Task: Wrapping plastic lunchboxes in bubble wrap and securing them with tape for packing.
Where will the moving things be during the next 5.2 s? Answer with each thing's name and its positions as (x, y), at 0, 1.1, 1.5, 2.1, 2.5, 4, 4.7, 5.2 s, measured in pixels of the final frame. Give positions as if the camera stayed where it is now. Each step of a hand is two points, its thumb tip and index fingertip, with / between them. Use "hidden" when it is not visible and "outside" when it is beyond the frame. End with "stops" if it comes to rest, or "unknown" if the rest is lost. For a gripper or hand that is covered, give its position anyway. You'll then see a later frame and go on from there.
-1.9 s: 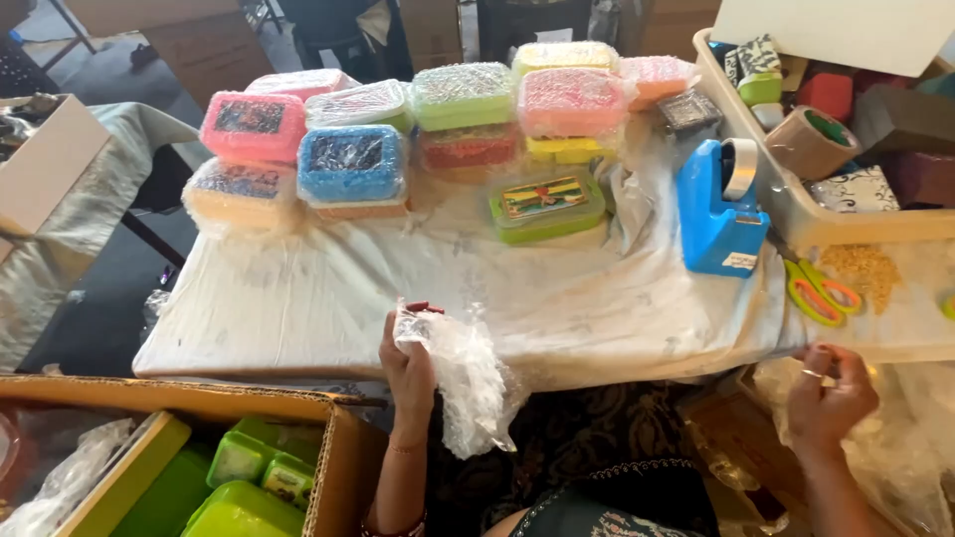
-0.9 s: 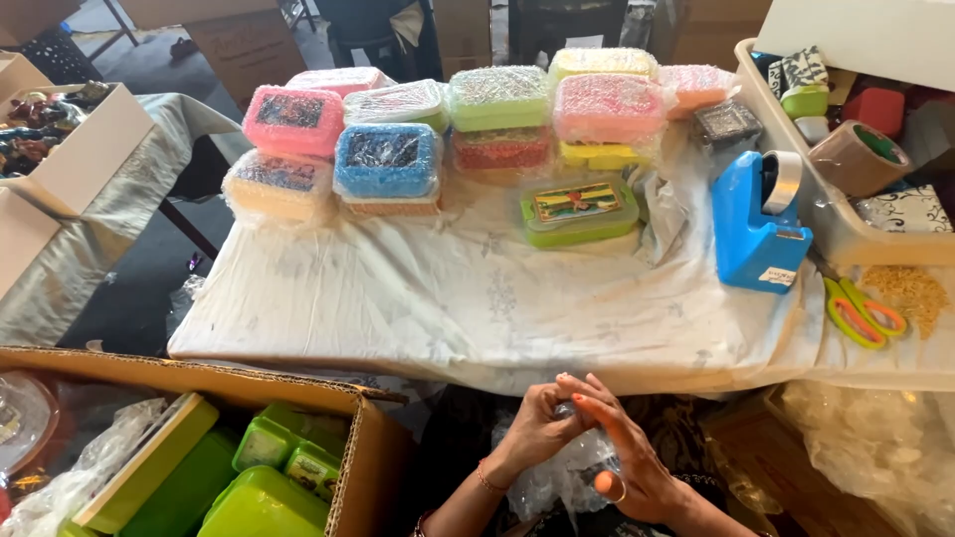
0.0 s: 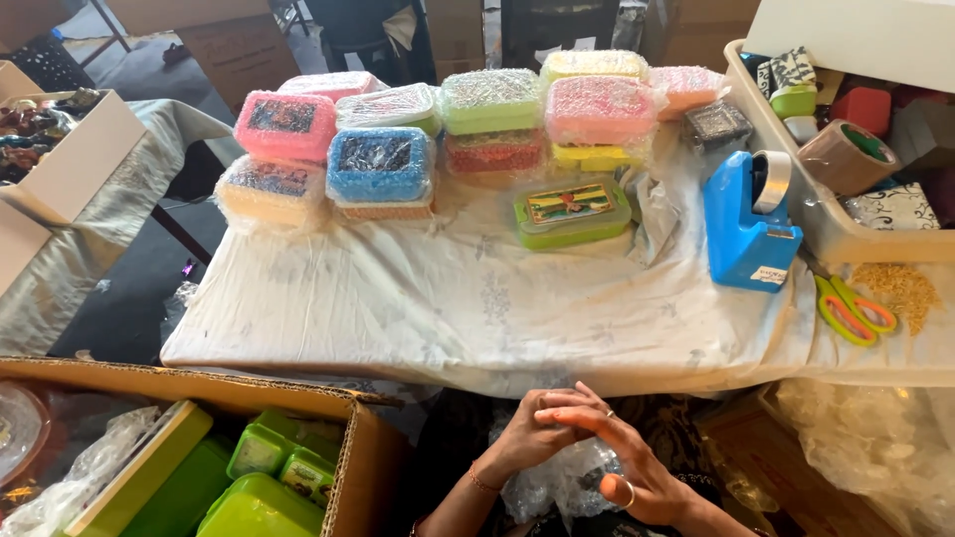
clear bubble wrap sheet: (564, 477) (612, 383) (604, 368) (565, 351) (573, 341) (534, 337) (540, 350) (534, 353)
left hand: (589, 429)/(599, 414) (513, 370)/(512, 362) (518, 402)/(540, 332) (487, 345)/(499, 344) (433, 345)/(418, 317) (556, 379)/(553, 362) (580, 406)/(564, 413) (575, 394)/(565, 396)
right hand: (614, 478)/(555, 414) (697, 310)/(680, 312) (721, 298)/(688, 288) (664, 327)/(667, 319) (691, 318)/(686, 317) (630, 365)/(649, 328) (627, 356)/(609, 345) (613, 367)/(599, 357)

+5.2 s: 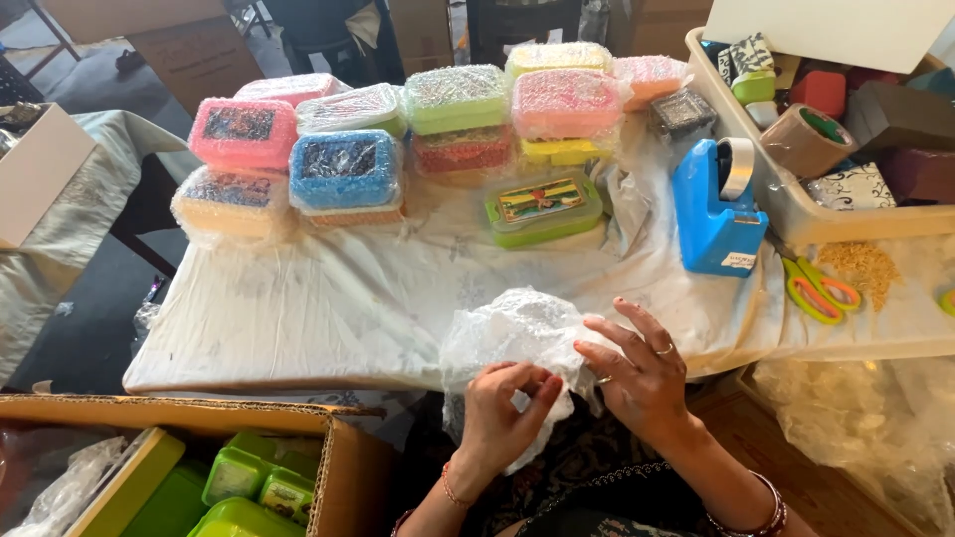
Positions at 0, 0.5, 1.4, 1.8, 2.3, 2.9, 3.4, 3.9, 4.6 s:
clear bubble wrap sheet: (515, 343) (518, 339) (449, 357) (455, 356) (470, 347) (496, 348) (533, 360) (523, 360) (510, 328)
left hand: (557, 381)/(548, 383) (549, 370)/(542, 373) (359, 350)/(376, 363) (379, 355)/(384, 360) (418, 351)/(417, 355) (534, 379)/(527, 384) (585, 438)/(569, 409) (570, 402)/(555, 376) (572, 399)/(566, 364)
right hand: (593, 351)/(579, 342) (582, 372)/(573, 367) (677, 322)/(678, 323) (721, 332)/(709, 304) (685, 331)/(698, 293) (580, 361)/(577, 331) (639, 313)/(629, 297) (643, 308)/(639, 296) (578, 386)/(578, 355)

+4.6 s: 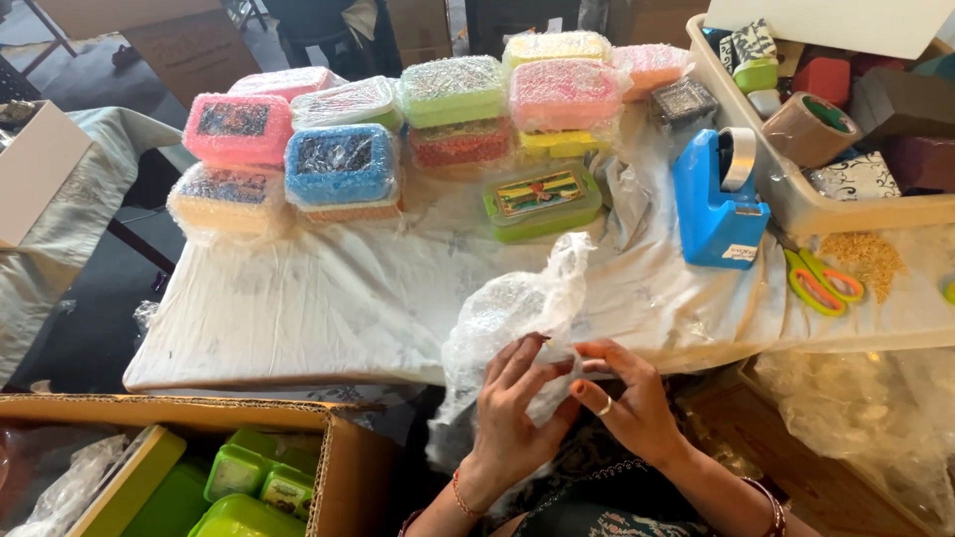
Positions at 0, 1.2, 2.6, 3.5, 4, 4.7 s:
clear bubble wrap sheet: (507, 328) (524, 382) (525, 387) (536, 389) (561, 398) (574, 396)
left hand: (569, 400)/(562, 365) (524, 363)/(529, 356) (555, 380)/(551, 376) (554, 379)/(542, 388) (570, 388)/(557, 399) (579, 394)/(575, 398)
right hand: (575, 386)/(575, 354) (556, 400)/(562, 389) (568, 387)/(565, 366) (575, 382)/(579, 372) (593, 357)/(598, 356) (612, 337)/(610, 340)

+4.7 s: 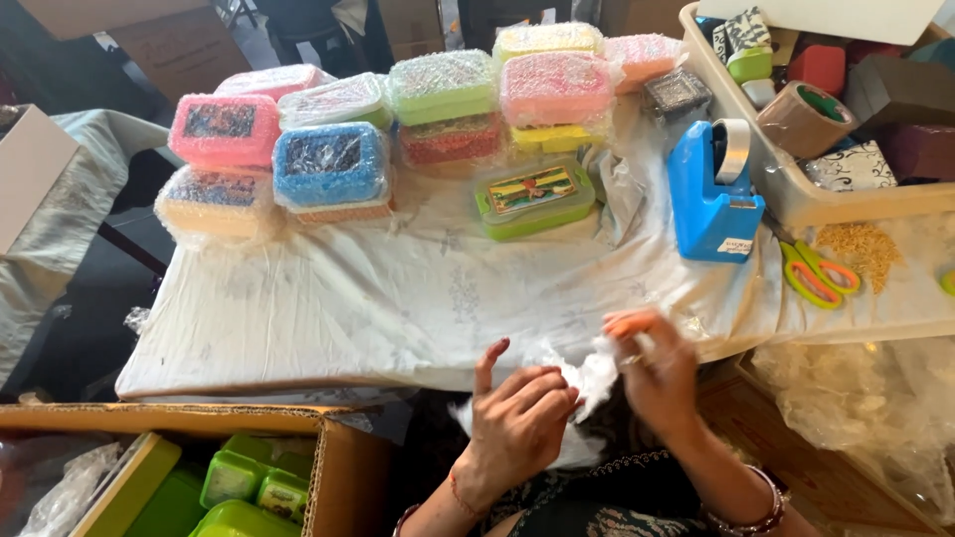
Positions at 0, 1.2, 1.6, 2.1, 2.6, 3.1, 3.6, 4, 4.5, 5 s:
clear bubble wrap sheet: (570, 395) (419, 318) (417, 320) (416, 313) (416, 313) (416, 310) (419, 310) (416, 312) (421, 305) (444, 241)
left hand: (576, 392)/(571, 397) (514, 304)/(505, 296) (517, 311)/(510, 301) (515, 310)/(508, 299) (518, 304)/(508, 295) (520, 305)/(510, 296) (519, 306)/(510, 296) (519, 308)/(510, 297) (500, 273)/(491, 269) (530, 227)/(518, 209)
right hand: (609, 333)/(607, 336) (660, 309)/(658, 297) (555, 249)/(557, 238) (500, 247)/(500, 242) (522, 218)/(525, 215) (505, 240)/(505, 227) (496, 263)/(503, 259) (497, 263)/(503, 259) (502, 257)/(507, 254) (527, 245)/(525, 213)

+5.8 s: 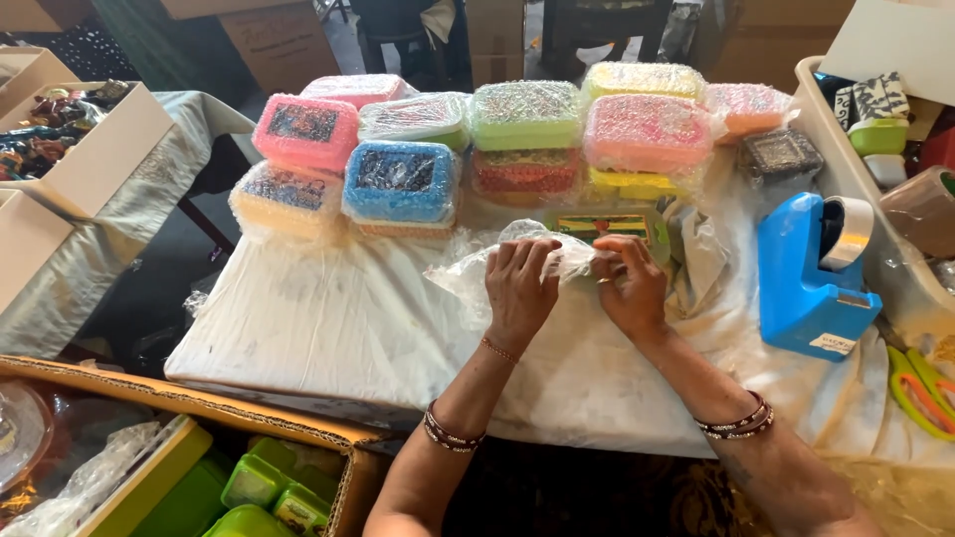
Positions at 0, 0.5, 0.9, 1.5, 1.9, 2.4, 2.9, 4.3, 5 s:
left hand: (550, 265)/(555, 245) (583, 272)/(554, 227) (559, 265)/(553, 245) (560, 255)/(554, 249) (566, 260)/(558, 253) (559, 263)/(553, 253) (559, 253)/(547, 255) (554, 261)/(548, 260) (556, 277)/(578, 245)
right hand: (597, 257)/(600, 244) (606, 252)/(605, 238) (593, 259)/(594, 246) (578, 268)/(589, 245) (582, 267)/(586, 252) (576, 270)/(584, 245) (571, 276)/(572, 264) (564, 290)/(575, 288) (577, 275)/(583, 258)

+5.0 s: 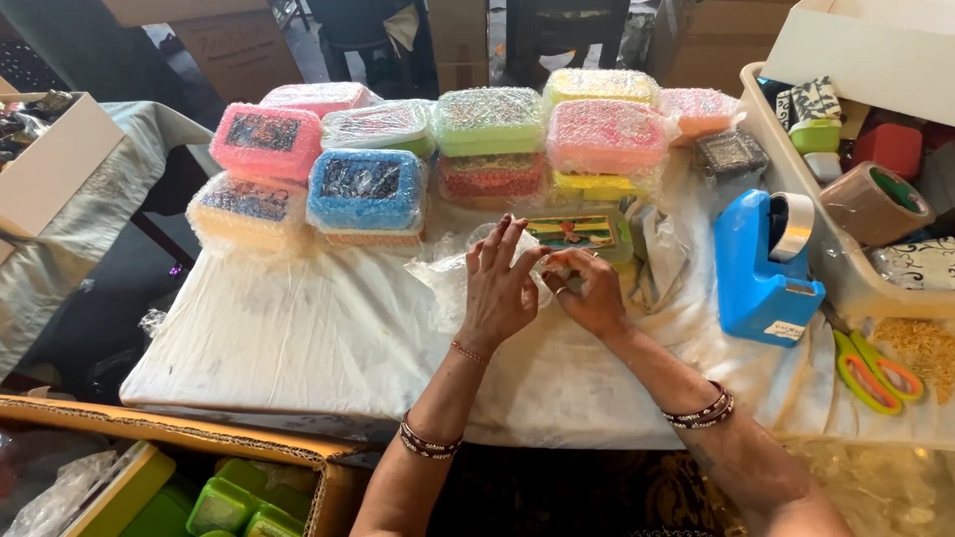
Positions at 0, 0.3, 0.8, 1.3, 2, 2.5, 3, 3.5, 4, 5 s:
clear bubble wrap sheet: (470, 276) (467, 277) (474, 275) (496, 266) (476, 272) (478, 272) (481, 270) (471, 272) (469, 276) (479, 280)
left hand: (525, 278)/(545, 247) (534, 261)/(532, 252) (525, 267)/(528, 242) (522, 261)/(499, 244) (503, 259)/(500, 250) (506, 265)/(502, 253) (534, 259)/(504, 238) (525, 255)/(516, 251) (524, 254)/(509, 258) (489, 236)/(482, 243)
right hand: (545, 276)/(550, 259) (544, 273)/(558, 246) (554, 264)/(560, 250) (564, 257)/(570, 240) (524, 292)/(530, 296) (526, 298)/(528, 297) (538, 275)/(536, 264) (534, 282)/(534, 270) (534, 287)/(531, 273) (537, 301)/(537, 302)

